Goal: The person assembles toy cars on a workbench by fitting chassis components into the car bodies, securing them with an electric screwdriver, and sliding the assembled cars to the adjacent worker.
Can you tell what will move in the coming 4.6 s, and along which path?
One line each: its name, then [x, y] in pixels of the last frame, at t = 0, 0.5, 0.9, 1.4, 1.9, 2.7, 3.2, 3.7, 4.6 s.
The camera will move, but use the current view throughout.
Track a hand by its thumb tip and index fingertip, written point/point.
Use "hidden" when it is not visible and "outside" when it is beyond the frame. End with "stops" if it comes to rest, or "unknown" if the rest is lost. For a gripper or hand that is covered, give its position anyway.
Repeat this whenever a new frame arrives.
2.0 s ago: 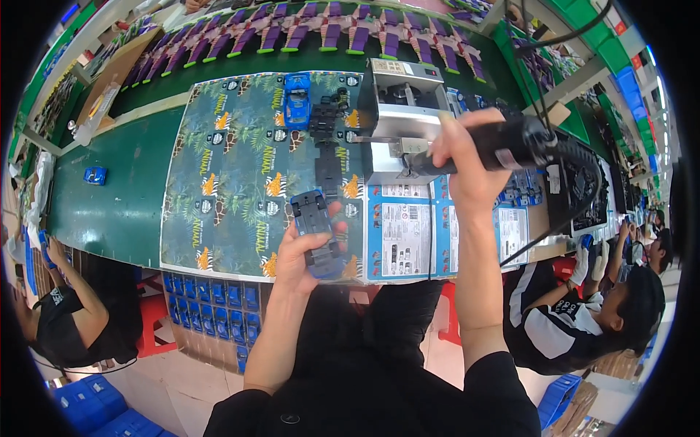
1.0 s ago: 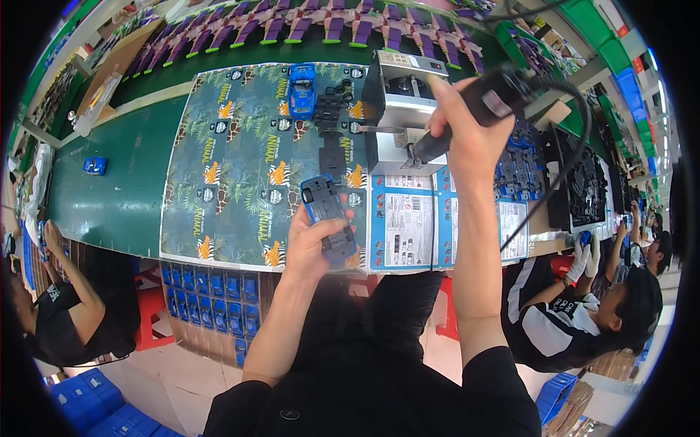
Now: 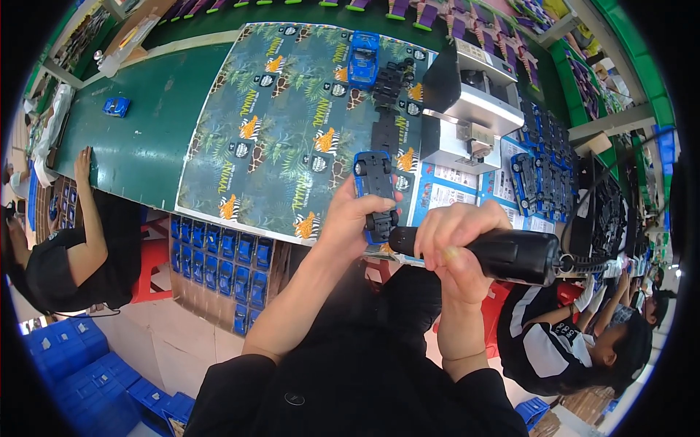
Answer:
black electric screwdriver: [479, 250] [476, 250] [502, 270] [541, 261] [544, 271] [566, 300] [527, 263] [581, 232] [561, 196]
blue toy car with black chassis: [376, 197] [379, 198] [375, 194] [272, 150] [116, 118] stops
blue toy car with black chassis: [525, 181] [525, 181] [525, 181] [525, 181] [525, 181] [519, 193] [459, 243] [402, 228] [397, 216]
left hand: [391, 203]/[386, 172] [391, 202]/[388, 174] [346, 157]/[385, 163] [263, 195]/[273, 131] [379, 229]/[384, 195] [533, 198]/[518, 178] [482, 234]/[478, 217] [419, 209]/[418, 201] [412, 196]/[412, 186]
right hand: [437, 255]/[463, 241] [442, 256]/[463, 240] [495, 281]/[502, 252] [561, 247]/[552, 249] [543, 254]/[542, 255] [552, 290]/[557, 284] [498, 251]/[507, 231] [583, 208]/[585, 207] [568, 167]/[563, 171]

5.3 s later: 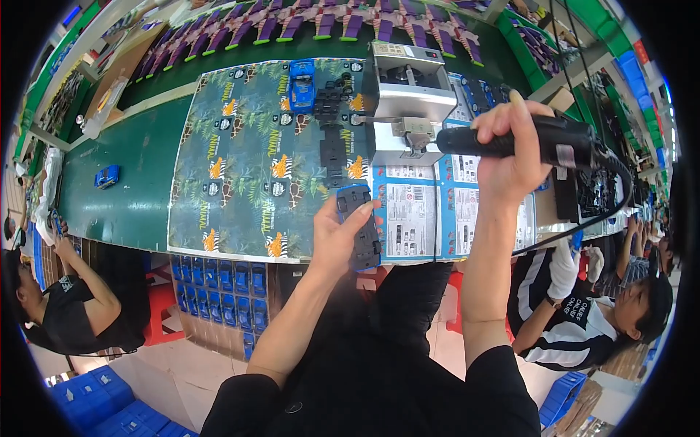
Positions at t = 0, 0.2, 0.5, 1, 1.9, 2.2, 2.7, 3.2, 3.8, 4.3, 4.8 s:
black electric screwdriver: [518, 142] [496, 124] [472, 102] [468, 185] [425, 209] [429, 210] [514, 156] [472, 121] [470, 121] [467, 111] [443, 112]
blue toy car with black chassis: [359, 227] [358, 223] [359, 225] [360, 228] [362, 237] [363, 231] [320, 216] stops
left hand: [368, 206]/[366, 196] [369, 205]/[367, 195] [370, 206]/[368, 196] [374, 209]/[373, 198] [375, 218]/[375, 207] [379, 211]/[377, 200] [329, 206]/[325, 182] [332, 208]/[328, 183] [338, 213]/[334, 187] [332, 213]/[328, 189] [329, 218]/[324, 191]
right hand: [513, 103]/[516, 110] [478, 91]/[488, 98] [429, 80]/[441, 97] [455, 164]/[456, 161] [385, 211]/[408, 204] [400, 212]/[418, 201] [496, 129]/[504, 136] [434, 101]/[451, 104] [435, 96]/[450, 100] [425, 93]/[440, 99] [393, 109]/[416, 116]

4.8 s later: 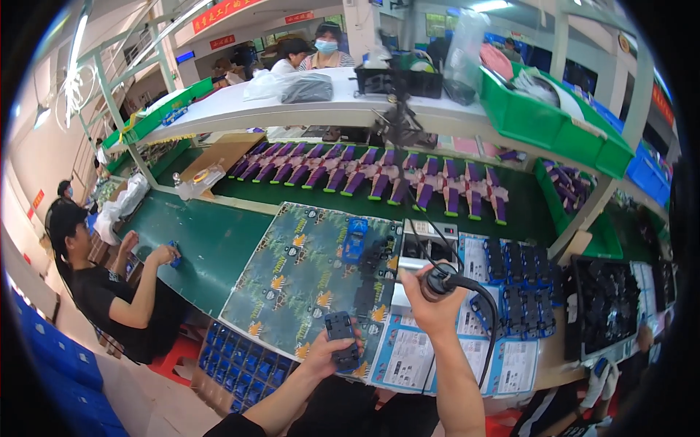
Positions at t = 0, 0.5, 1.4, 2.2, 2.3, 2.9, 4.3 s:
black electric screwdriver: [436, 283] [458, 292] [445, 277] [450, 275] [450, 278] [431, 326] [377, 320]
blue toy car with black chassis: [342, 341] [357, 348] [319, 334] [304, 331] [304, 336] [335, 327] [346, 343]
left hand: [349, 343]/[352, 324] [363, 351]/[371, 330] [329, 335]/[337, 311] [314, 330]/[316, 312] [311, 333]/[312, 316] [344, 328]/[344, 305] [356, 345]/[358, 329]
right hand: [401, 279]/[417, 285] [437, 276]/[450, 277] [418, 265]/[430, 268] [425, 263]/[438, 267] [427, 263]/[441, 267] [439, 314]/[438, 309] [355, 319]/[368, 309]

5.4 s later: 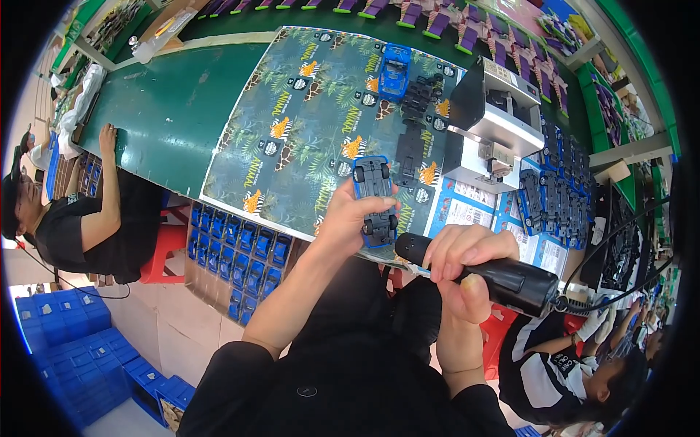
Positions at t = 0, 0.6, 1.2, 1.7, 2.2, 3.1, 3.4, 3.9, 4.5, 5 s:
black electric screwdriver: [481, 274] [474, 295] [447, 325] [445, 320] [461, 309] [517, 209] [534, 210] [549, 227] [508, 229] [502, 249]
blue toy car with black chassis: [376, 201] [364, 195] [330, 204] [330, 201] [327, 201] [399, 151] [410, 185] [397, 136] [362, 103] [439, 190]
left hand: [390, 203]/[386, 169] [392, 196]/[386, 167] [399, 186]/[393, 176] [403, 184]/[396, 174] [400, 186]/[393, 176] [408, 165]/[399, 134] [405, 187]/[391, 130] [393, 160]/[375, 106] [385, 171]/[364, 107] [404, 180]/[414, 153]
right hand: [460, 282]/[474, 258] [437, 321]/[464, 284] [401, 364]/[429, 318] [403, 358]/[430, 310] [438, 341]/[456, 293] [499, 194]/[509, 183] [548, 186]/[544, 188] [583, 225]/[570, 206] [501, 235]/[498, 213] [464, 273]/[477, 252]

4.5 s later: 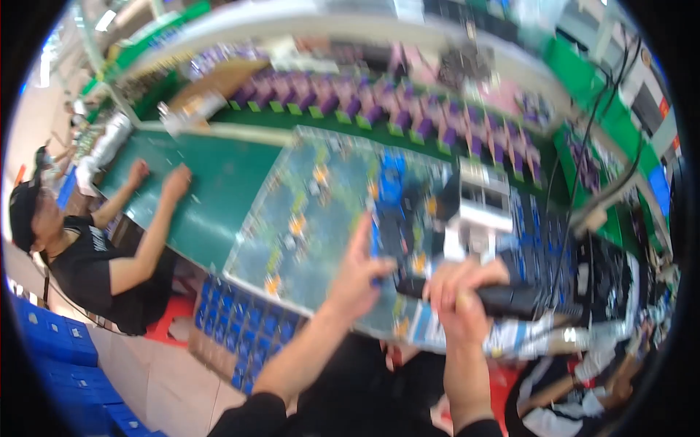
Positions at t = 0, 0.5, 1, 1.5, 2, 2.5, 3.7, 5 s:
black electric screwdriver: [472, 295] [473, 310] [470, 328] [475, 343] [481, 358] [509, 350] [562, 386] [547, 259]
blue toy car with black chassis: [388, 243] [417, 271] [418, 286] [425, 298] [425, 308] [383, 280] [208, 161] [208, 161]
blue toy car with black chassis: hidden hidden [546, 328] [546, 328] [546, 328] [546, 328] [542, 304] [453, 295]
left hand: [392, 264]/[376, 214] [406, 270]/[414, 249] [398, 264]/[415, 264] [400, 270]/[418, 268] [401, 280]/[417, 276] [355, 253]/[373, 255] [497, 304]/[484, 283] [415, 286]/[419, 281]
right hand: [466, 299]/[466, 286] [446, 327]/[456, 315] [440, 351]/[449, 330] [441, 373]/[451, 346] [450, 387]/[457, 358] [489, 376]/[496, 353] [552, 414]/[559, 390] [537, 238]/[542, 239]

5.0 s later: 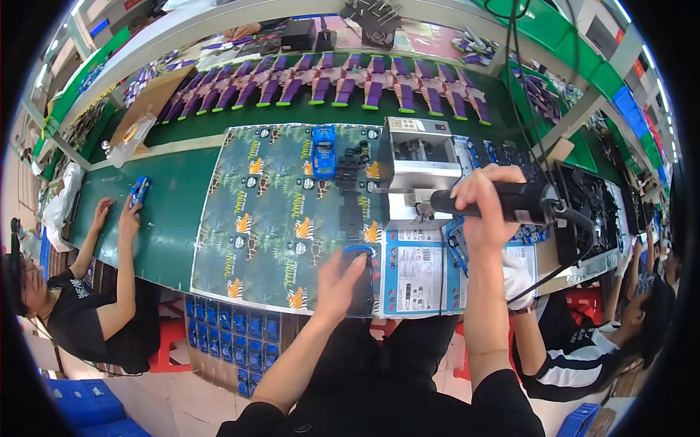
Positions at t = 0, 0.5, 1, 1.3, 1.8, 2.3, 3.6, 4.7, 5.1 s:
black electric screwdriver: [498, 202] [474, 193] [480, 254] [449, 269] [441, 273] [429, 275] [478, 182] [448, 295] [445, 298]
blue toy car with black chassis: [358, 281] [374, 276] [349, 295] [345, 287] [344, 284] [348, 291] [368, 263] [322, 289] [327, 277]
left hand: [363, 259]/[367, 253] [361, 259]/[364, 254] [366, 261]/[367, 253] [367, 262]/[369, 253] [369, 263]/[370, 256] [375, 268]/[375, 256] [341, 272]/[333, 239] [357, 268]/[346, 227] [362, 265]/[353, 231]
right hand: [478, 181]/[486, 181] [432, 185]/[449, 184] [490, 247]/[486, 235] [451, 261]/[448, 251] [425, 271]/[437, 257] [393, 276]/[411, 269] [435, 169]/[449, 174] [449, 301]/[441, 279] [439, 311]/[437, 284]

